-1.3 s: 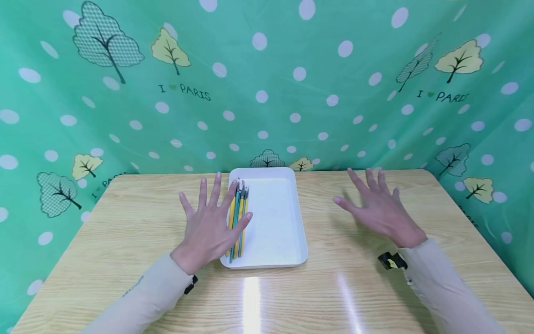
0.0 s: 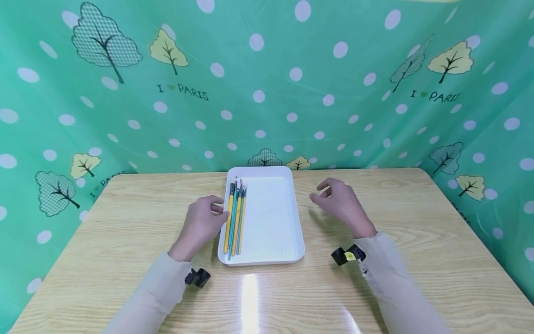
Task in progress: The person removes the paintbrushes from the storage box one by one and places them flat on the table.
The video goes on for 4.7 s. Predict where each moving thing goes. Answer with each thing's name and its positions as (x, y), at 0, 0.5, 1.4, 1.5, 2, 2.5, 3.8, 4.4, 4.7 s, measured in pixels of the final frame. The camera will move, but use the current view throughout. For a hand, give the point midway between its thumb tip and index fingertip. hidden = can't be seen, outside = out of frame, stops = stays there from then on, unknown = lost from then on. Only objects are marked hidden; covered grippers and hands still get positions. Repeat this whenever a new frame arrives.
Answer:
right hand: (313, 193) (296, 197) (280, 199) (278, 200) (268, 203) (258, 208) (241, 221) (243, 223) (247, 224)

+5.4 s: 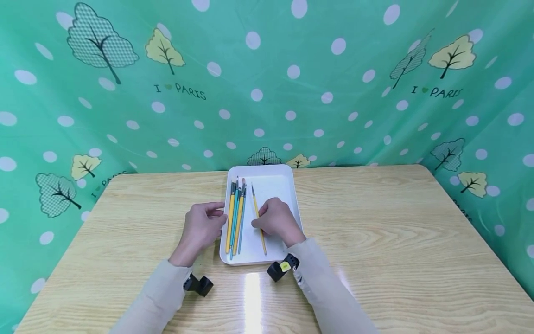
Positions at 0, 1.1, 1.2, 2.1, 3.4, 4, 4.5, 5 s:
thin yellow paintbrush: (259, 220) (268, 213) (271, 211) (288, 203) (308, 201) (310, 207) (312, 211) (312, 211)
right hand: (253, 224) (265, 210) (268, 208) (283, 199) (304, 200) (309, 207) (310, 210) (310, 213)

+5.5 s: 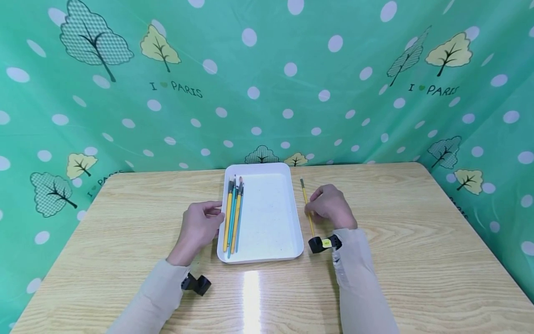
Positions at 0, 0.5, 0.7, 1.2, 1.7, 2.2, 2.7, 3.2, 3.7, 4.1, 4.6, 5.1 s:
right hand: (308, 207) (302, 199) (296, 198) (280, 201) (267, 205) (257, 207) (249, 209) (241, 211) (233, 219) (231, 223) (232, 228) (233, 229)

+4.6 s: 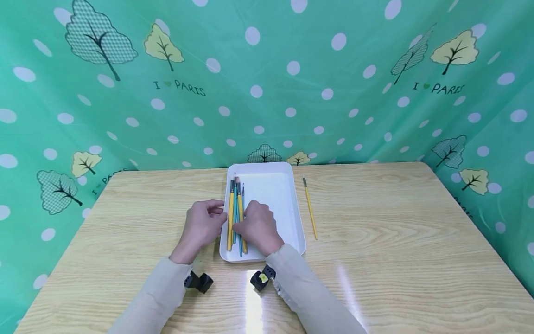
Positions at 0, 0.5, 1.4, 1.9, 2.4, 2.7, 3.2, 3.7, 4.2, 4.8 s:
thick yellow paintbrush: (241, 214) (242, 214) (254, 207) (261, 204) (267, 201) (271, 199) (277, 198) (286, 197) (295, 196) (304, 196)
right hand: (234, 227) (236, 228) (250, 214) (258, 209) (263, 205) (268, 203) (275, 203) (284, 202) (294, 200) (303, 199)

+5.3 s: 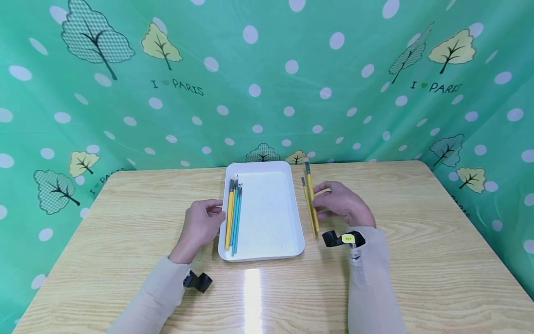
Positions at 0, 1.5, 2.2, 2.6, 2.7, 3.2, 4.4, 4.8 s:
thick yellow paintbrush: (312, 197) (321, 203) stops
right hand: (310, 199) (321, 208) (326, 202) (318, 197) (315, 197) (304, 197) (275, 200) (265, 203)

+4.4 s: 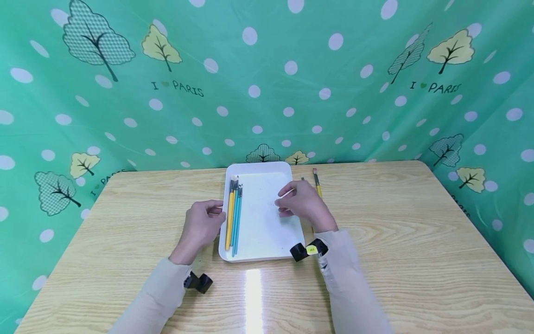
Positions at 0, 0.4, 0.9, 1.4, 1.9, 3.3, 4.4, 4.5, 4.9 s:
thin teal paintbrush: (239, 219) (239, 219) (239, 219) (239, 219) (239, 219) (244, 218) (251, 214) (252, 212) (257, 208)
right hand: (275, 201) (265, 203) (252, 207) (244, 208) (235, 216) (237, 228) (246, 216) (247, 214) (252, 209)

